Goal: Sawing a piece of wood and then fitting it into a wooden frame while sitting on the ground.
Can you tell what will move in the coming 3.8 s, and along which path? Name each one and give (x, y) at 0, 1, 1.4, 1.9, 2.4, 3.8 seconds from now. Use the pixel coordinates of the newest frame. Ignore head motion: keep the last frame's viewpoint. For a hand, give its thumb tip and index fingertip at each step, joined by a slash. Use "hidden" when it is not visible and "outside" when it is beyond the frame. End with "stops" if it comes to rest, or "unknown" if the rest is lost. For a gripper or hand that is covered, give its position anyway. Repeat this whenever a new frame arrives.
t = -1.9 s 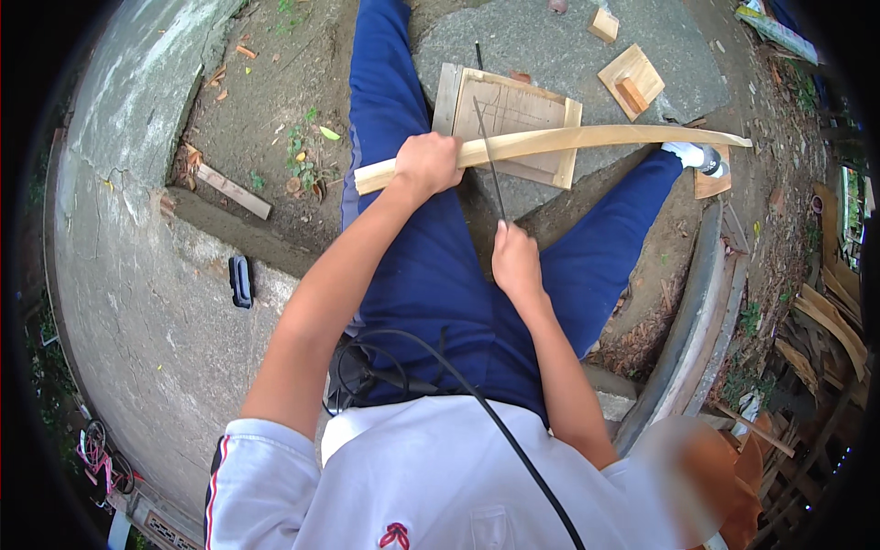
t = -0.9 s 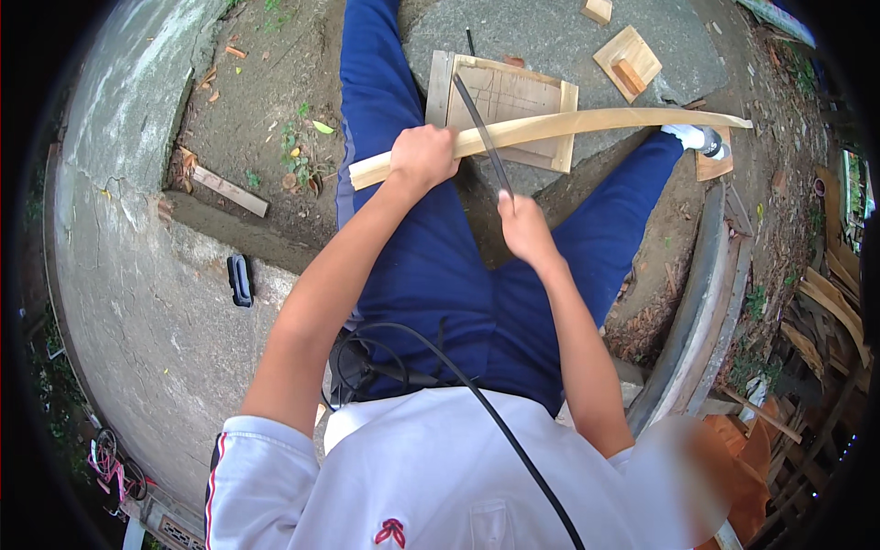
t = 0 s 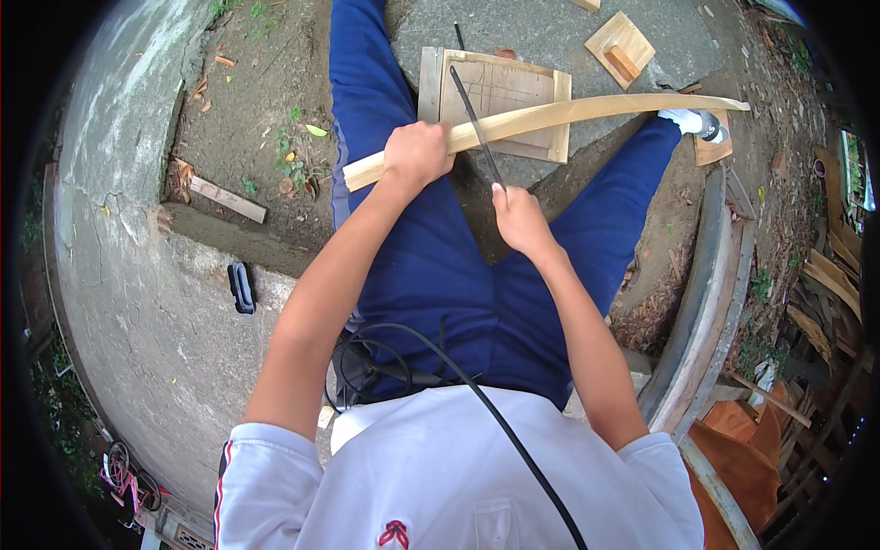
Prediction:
long curved wooden strip: (542, 117) (537, 119) (539, 112) (543, 92) (552, 91) (567, 88)
flat metal file: (477, 126) (464, 96) (479, 119) (468, 85) (467, 82) (462, 114)
left hand: (447, 152)/(436, 142) (446, 152)/(435, 143) (450, 149)/(439, 138) (445, 140)/(434, 136) (448, 137)/(428, 128) (443, 129)/(425, 121)
right hand: (489, 167)/(491, 189) (482, 154)/(486, 175) (488, 175)/(489, 195) (482, 156)/(482, 178) (478, 136)/(474, 160) (467, 162)/(464, 180)

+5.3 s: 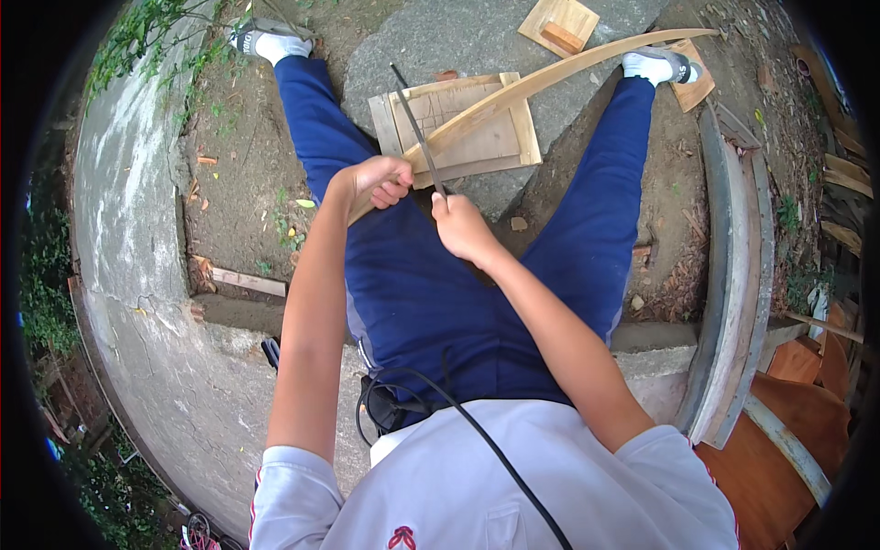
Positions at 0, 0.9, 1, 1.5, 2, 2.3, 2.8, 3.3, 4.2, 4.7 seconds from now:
long curved wooden strip: (516, 91) (536, 82) (535, 83) (528, 87) (542, 100) (536, 107) (525, 117) (522, 116) (517, 114) (514, 110)
flat metal file: (421, 140) (423, 127) (441, 100) (485, 123) (463, 133) (452, 140) (421, 150) (423, 154) (425, 160) (428, 158)
left hand: (411, 180)/(393, 180) (406, 179)/(386, 180) (409, 177)/(394, 184) (417, 154)/(409, 161) (432, 177)/(413, 187) (429, 188)/(396, 178) (433, 192)/(407, 191) (426, 195)/(404, 194) (418, 196)/(401, 200) (420, 188)/(400, 197)
right hand: (435, 190)/(441, 221) (442, 173)/(450, 201) (459, 166)/(461, 197) (496, 176)/(477, 198) (485, 187)/(482, 199) (482, 200)/(481, 192) (462, 207)/(464, 221) (459, 210)/(464, 225) (465, 221)/(470, 231) (458, 216)/(465, 231)

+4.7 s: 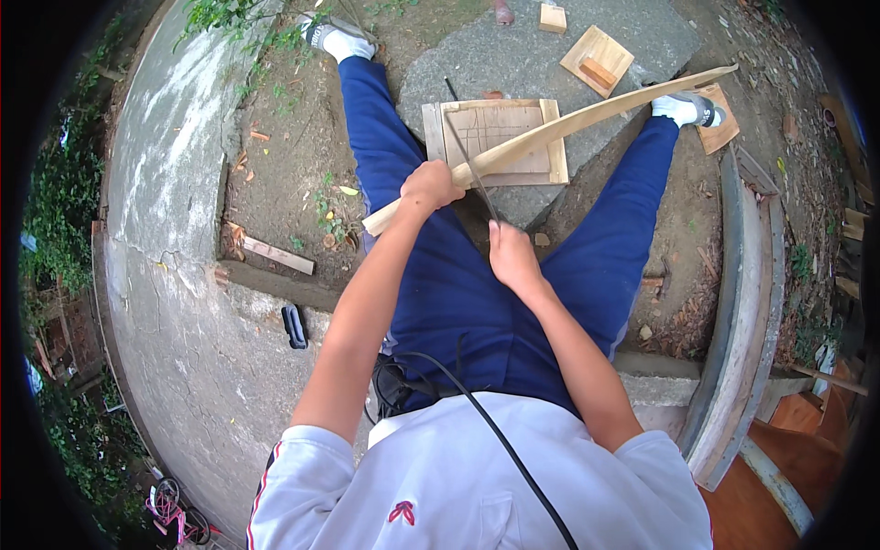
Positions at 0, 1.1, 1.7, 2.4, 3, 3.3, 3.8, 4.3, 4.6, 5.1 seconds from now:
flat metal file: (469, 164) (468, 165) (465, 156) (477, 176) (484, 184) (482, 182) (461, 151) (476, 170) stops

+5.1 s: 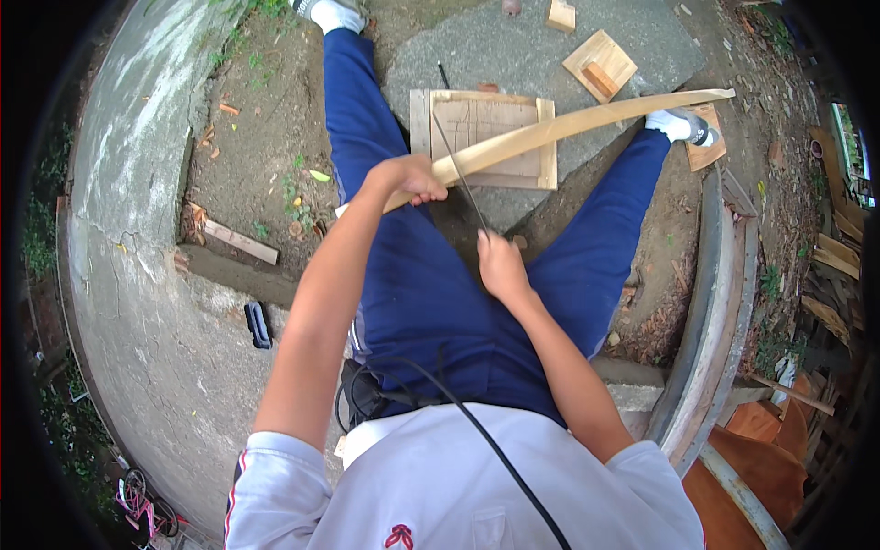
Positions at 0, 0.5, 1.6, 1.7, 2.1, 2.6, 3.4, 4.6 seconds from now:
long curved wooden strip: (536, 135) (536, 138) (541, 139) (540, 139) (544, 134) (550, 117) (542, 131) (525, 130)
flat metal file: (459, 170) (446, 145) (450, 152) (446, 150) (529, 179) (519, 174) (461, 162) (454, 162)
left hand: (443, 203)/(430, 203) (444, 202)/(431, 202) (440, 203)/(426, 203) (440, 201)/(426, 203) (438, 190)/(431, 175) (412, 182)/(400, 181) (413, 198)/(402, 183) (429, 185)/(395, 172)
right hand: (479, 222)/(479, 236) (473, 218)/(474, 228) (471, 220)/(472, 231) (471, 215)/(472, 229) (515, 249)/(506, 255) (515, 242)/(502, 240) (490, 228)/(491, 235) (490, 233)/(488, 232)

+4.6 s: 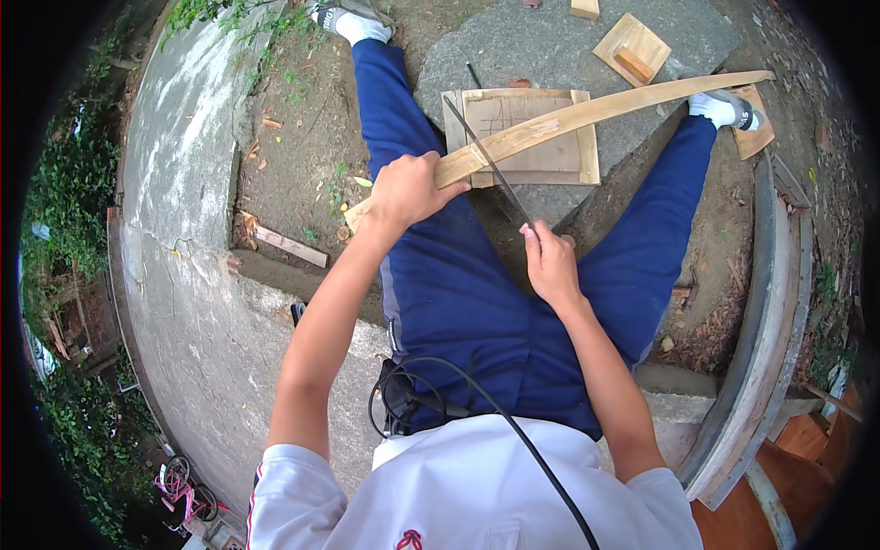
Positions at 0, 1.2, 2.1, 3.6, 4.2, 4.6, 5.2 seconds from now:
long curved wooden strip: (557, 122) (568, 128) (597, 116) (566, 134) (570, 130) stops
flat metal file: (488, 161) (495, 181) (486, 171) (467, 146) (495, 185) (475, 157) (490, 182)
left hand: (464, 185)/(430, 174) (475, 196)/(440, 190) (478, 193)/(441, 187) (478, 200)/(444, 194) (466, 201)/(444, 191) (462, 202)/(446, 190) (461, 206)/(444, 192)
right hand: (529, 232)/(528, 231) (526, 230)/(533, 242) (518, 226)/(526, 242) (527, 244)/(532, 256) (513, 224)/(520, 239) (512, 217)/(520, 234) (510, 219)/(514, 233)

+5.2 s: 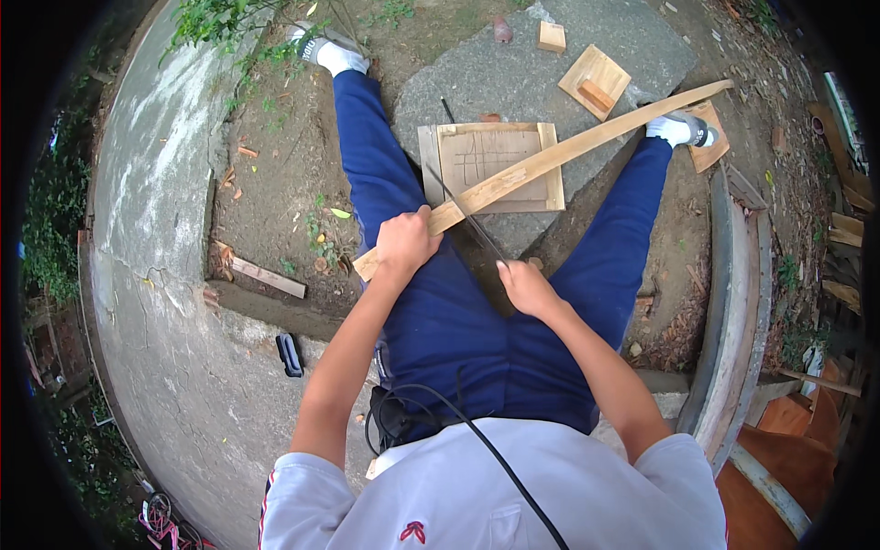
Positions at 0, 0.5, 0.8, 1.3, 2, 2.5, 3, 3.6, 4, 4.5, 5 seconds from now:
long curved wooden strip: (542, 162) (539, 165) (542, 160) (557, 144) (576, 99) (544, 43) (528, 106) (542, 120) (564, 116) (557, 118) (538, 130)
flat metal file: (465, 213) (444, 185) (490, 225) (634, 265) (619, 197) (579, 197) (456, 129) (471, 163) (468, 174) stops
left hand: (438, 236)/(422, 223) (437, 234)/(423, 224) (436, 230)/(421, 221) (431, 207)/(413, 195) (397, 150)/(374, 130) (385, 86)/(347, 63) (424, 161)/(399, 145) (461, 183)/(433, 172) (461, 191)/(434, 180) (461, 190)/(432, 184) (461, 191)/(434, 190)
right hand: (484, 247)/(488, 259) (480, 243)/(486, 258) (529, 284)/(532, 298) (609, 339)/(597, 339) (581, 273)/(567, 272) (568, 283)/(551, 287) (484, 184)/(484, 192) (493, 213)/(494, 220) (494, 223)/(498, 230) (499, 222)/(507, 229) (503, 222)/(512, 233)

